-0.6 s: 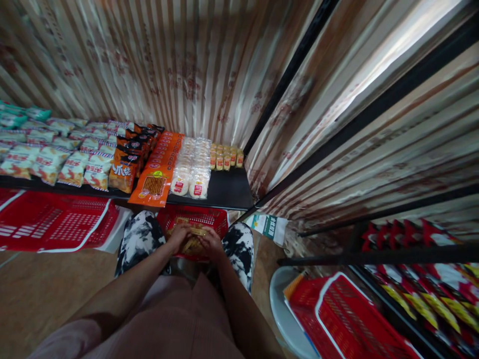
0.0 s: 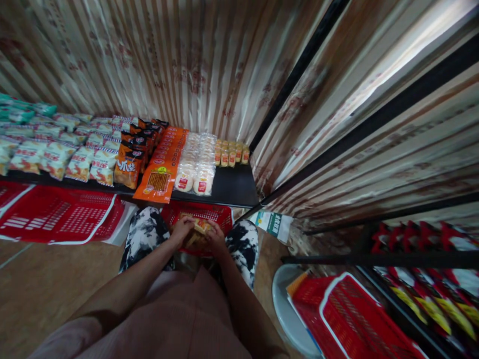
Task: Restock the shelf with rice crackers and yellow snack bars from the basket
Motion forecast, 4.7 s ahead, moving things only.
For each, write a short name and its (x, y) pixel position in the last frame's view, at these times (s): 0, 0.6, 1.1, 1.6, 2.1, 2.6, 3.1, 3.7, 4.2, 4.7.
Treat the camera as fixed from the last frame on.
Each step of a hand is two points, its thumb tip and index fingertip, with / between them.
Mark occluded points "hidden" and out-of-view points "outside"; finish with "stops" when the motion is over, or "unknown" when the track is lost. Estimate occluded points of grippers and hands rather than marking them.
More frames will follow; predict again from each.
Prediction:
yellow snack bar: (201, 227) (216, 220) (229, 209) (239, 199) (244, 187) (244, 176) (244, 165) (244, 160) stops
left hand: (194, 225)/(195, 222) (214, 230)/(214, 221) (227, 213)/(224, 212) (234, 201)/(233, 203) (235, 190)/(237, 192) (239, 180)/(240, 179) (243, 173)/(246, 172) (241, 169)/(243, 168) stops
right hand: (207, 231)/(208, 223) (222, 217)/(226, 213) (230, 213)/(234, 205) (235, 207)/(241, 199) (240, 194)/(246, 187) (242, 183)/(246, 177) (244, 175)/(246, 169) (244, 170)/(244, 165) (243, 168)/(242, 163) (241, 170)/(240, 161)

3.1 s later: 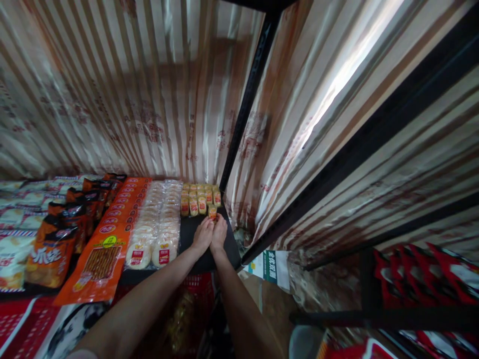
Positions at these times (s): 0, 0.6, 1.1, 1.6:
right hand: (214, 223)/(216, 215) (214, 216)/(214, 210) (212, 213)/(211, 207) (211, 216)/(209, 206)

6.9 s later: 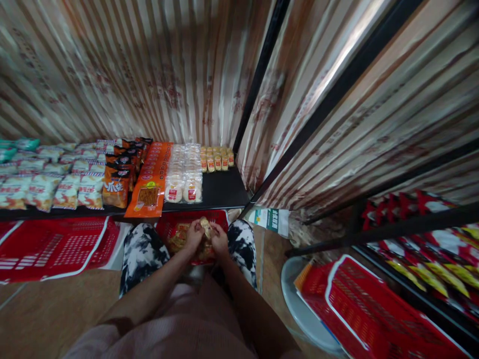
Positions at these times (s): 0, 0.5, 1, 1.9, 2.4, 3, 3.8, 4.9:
yellow snack bar: (206, 228) (208, 229) (214, 227) (216, 223) (219, 217) (226, 204) (234, 185) (237, 166)
right hand: (209, 228)/(208, 224) (214, 224)/(212, 223) (219, 224)/(216, 224) (217, 220)/(215, 218) (219, 222)/(222, 213) (227, 207)/(229, 201) (233, 187)/(237, 181) unknown

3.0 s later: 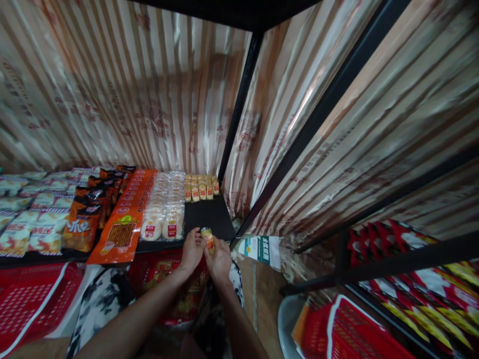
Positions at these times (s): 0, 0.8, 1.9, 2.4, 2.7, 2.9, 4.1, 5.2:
yellow snack bar: (209, 239) (217, 217) (220, 197) (219, 194) stops
left hand: (205, 238)/(202, 230) (214, 222)/(214, 217) (222, 205)/(225, 199) unknown
right hand: (208, 245)/(211, 237) (216, 220)/(221, 213) unknown

